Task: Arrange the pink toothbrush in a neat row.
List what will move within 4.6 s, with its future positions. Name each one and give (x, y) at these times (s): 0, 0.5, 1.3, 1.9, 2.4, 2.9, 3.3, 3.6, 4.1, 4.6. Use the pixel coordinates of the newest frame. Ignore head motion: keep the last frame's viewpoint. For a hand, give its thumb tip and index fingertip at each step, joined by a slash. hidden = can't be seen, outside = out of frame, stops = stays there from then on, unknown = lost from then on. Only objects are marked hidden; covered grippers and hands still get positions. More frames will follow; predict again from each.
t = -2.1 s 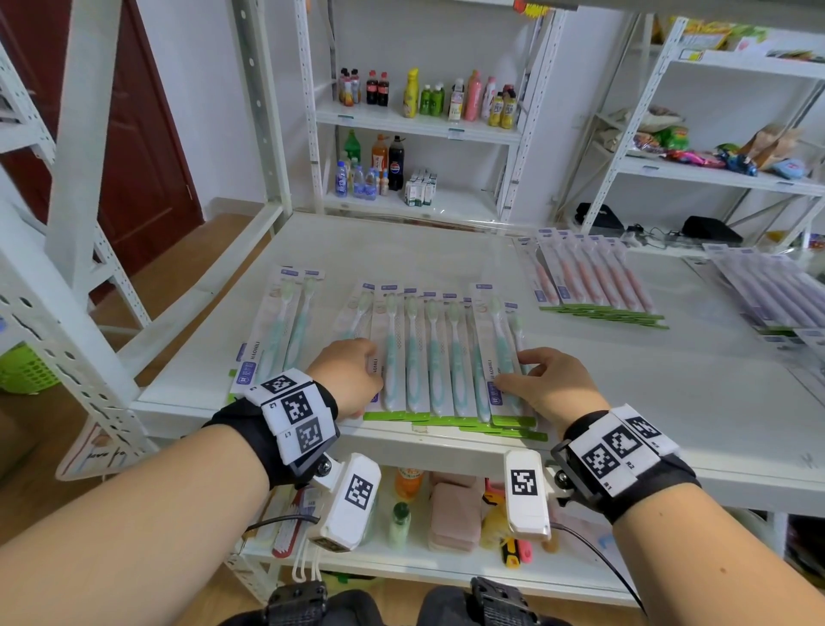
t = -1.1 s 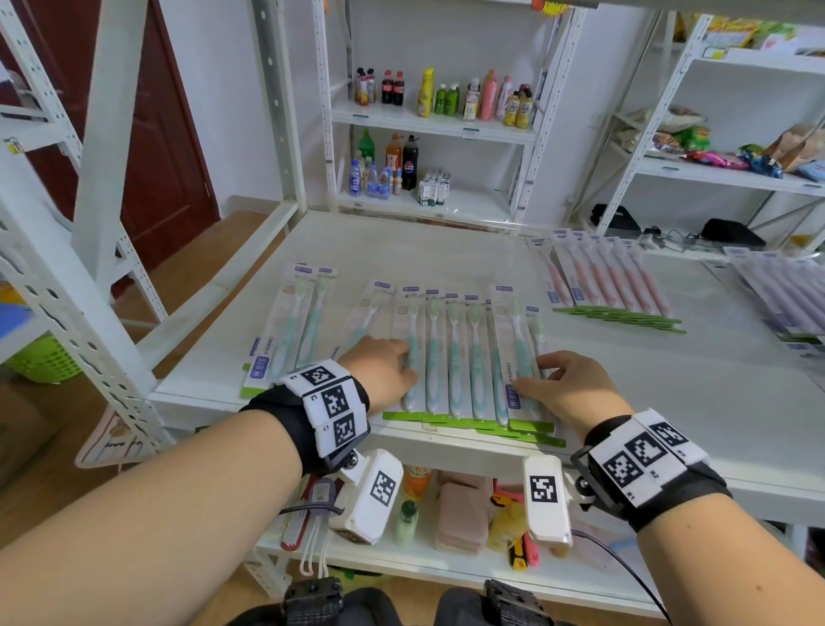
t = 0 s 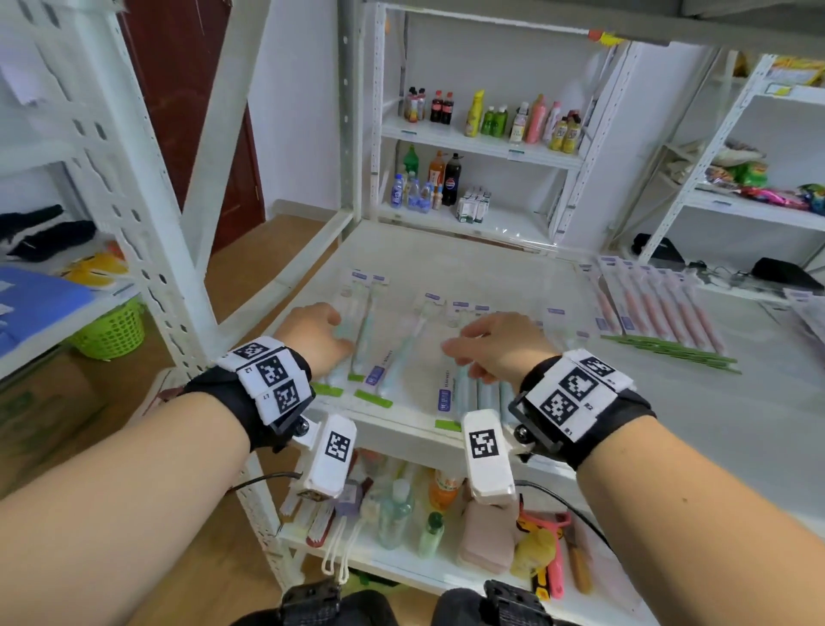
teal toothbrush pack: (347, 323) (347, 323) (332, 324) (314, 310) (341, 297) (467, 314) (542, 358) (546, 362) (550, 366) (553, 372)
teal toothbrush pack: (401, 351) (398, 338) (398, 331) (396, 329) (419, 298) (571, 287) (623, 333) (625, 327) (595, 336) (585, 343)
left hand: (351, 341)/(338, 318) (354, 371)/(320, 342) (323, 343)/(311, 347) (299, 336)/(303, 342) (328, 329)/(329, 330) (449, 364)/(455, 350) (519, 396)/(526, 395) (528, 396)/(530, 387) (537, 400)/(531, 364) (540, 404)/(534, 373)
right hand: (444, 340)/(458, 344) (359, 376)/(394, 374) (382, 377)/(416, 366) (386, 377)/(420, 367) (410, 339)/(433, 352) (559, 330)/(565, 348) (615, 362)/(618, 381) (616, 354)/(613, 370) (589, 365)/(587, 375) (583, 370)/(578, 380)

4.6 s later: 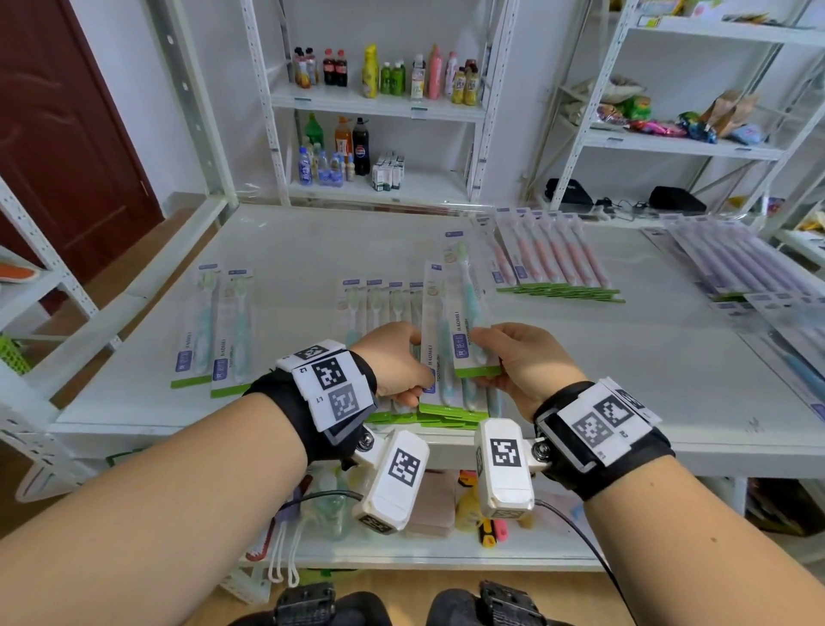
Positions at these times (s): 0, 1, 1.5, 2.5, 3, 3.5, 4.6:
teal toothbrush pack: (468, 303) (412, 309) (418, 333) (421, 339) (420, 341) hidden hidden
teal toothbrush pack: (198, 325) (198, 325) (198, 325) (198, 325) (198, 325) (198, 325) (177, 326)
left hand: (431, 375)/(427, 343) (393, 327)/(394, 327) (402, 350)/(401, 330) (410, 358)/(405, 347) (392, 347)/(392, 332) (238, 334)/(234, 318) (168, 359)/(169, 343)
right hand: (469, 331)/(466, 342) (467, 315)/(464, 312) (455, 349)/(471, 315) (444, 357)/(465, 314) (441, 345)/(459, 304) (329, 311)/(343, 272) (233, 363)/(265, 347)

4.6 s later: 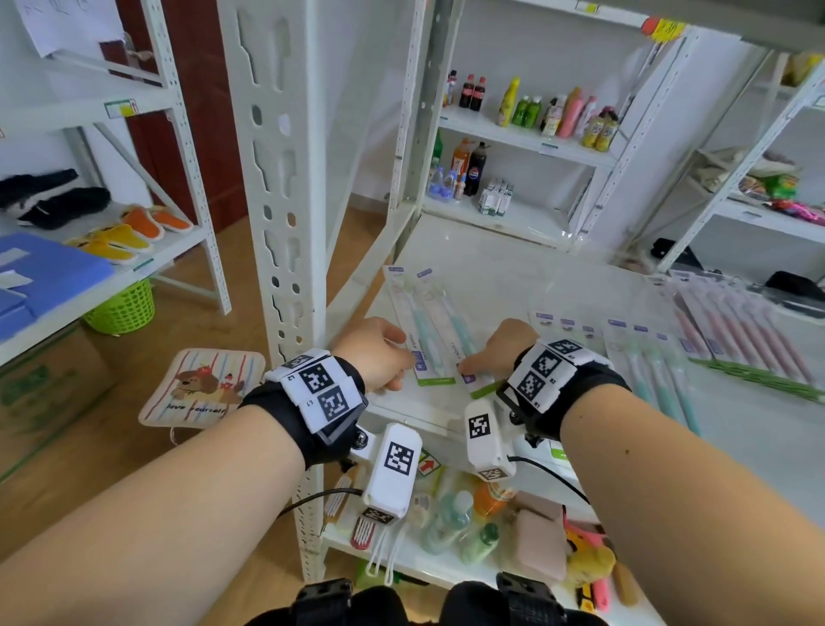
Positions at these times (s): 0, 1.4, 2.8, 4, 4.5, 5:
teal toothbrush pack: (415, 325) (464, 323) (636, 389) (627, 394) (640, 396) (656, 399)
teal toothbrush pack: (456, 330) (565, 302) (735, 359) (728, 364) (699, 342) (590, 363)
left hand: (410, 354)/(405, 339) (443, 363)/(415, 362) (613, 431)/(613, 429) (620, 427)/(599, 386) (677, 365)/(685, 363) (579, 380)/(575, 356)
right hand: (454, 371)/(490, 364) (560, 346)/(564, 340) (714, 394)/(709, 398) (703, 402)/(702, 404) (672, 391)/(684, 389) (702, 397)/(704, 384)

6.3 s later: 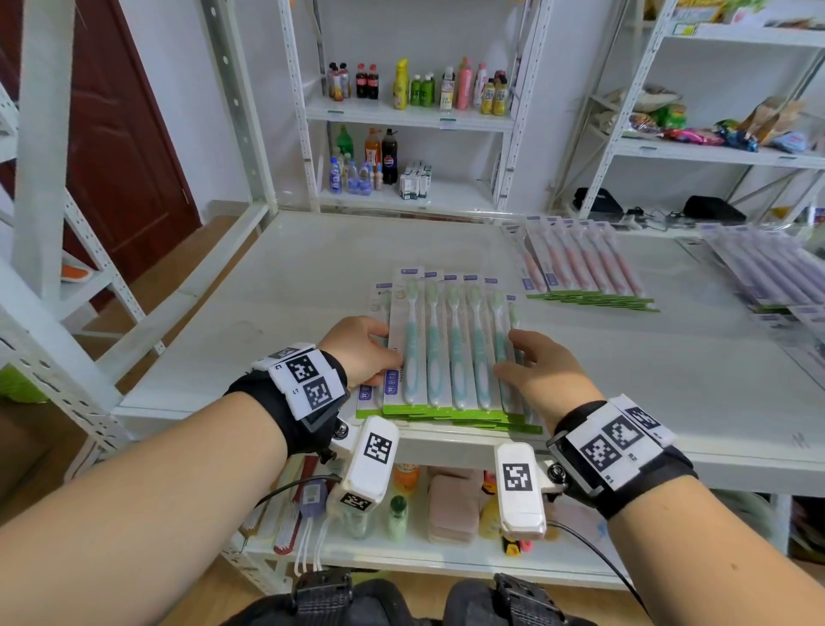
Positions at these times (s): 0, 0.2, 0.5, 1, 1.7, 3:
teal toothbrush pack: (455, 343) (455, 343) (455, 343) (455, 343) (456, 344) (440, 288)
teal toothbrush pack: (433, 342) (433, 342) (433, 342) (433, 342) (435, 344) (422, 284)
teal toothbrush pack: (409, 341) (409, 342) (406, 321) (406, 321) (409, 342) (403, 286)
row of teal toothbrush packs: (449, 355) (449, 355) (449, 355) (449, 355) (451, 356) (437, 296)
left hand: (401, 354)/(396, 333) (406, 350)/(394, 320) (452, 415)/(456, 326) (458, 427)/(468, 340) (413, 358)/(403, 325) (401, 309)/(393, 287)
right hand: (495, 362)/(507, 328) (492, 362)/(507, 328) (479, 365)/(498, 327) (463, 378)/(489, 331) (488, 375)/(509, 337) (466, 313)/(479, 297)

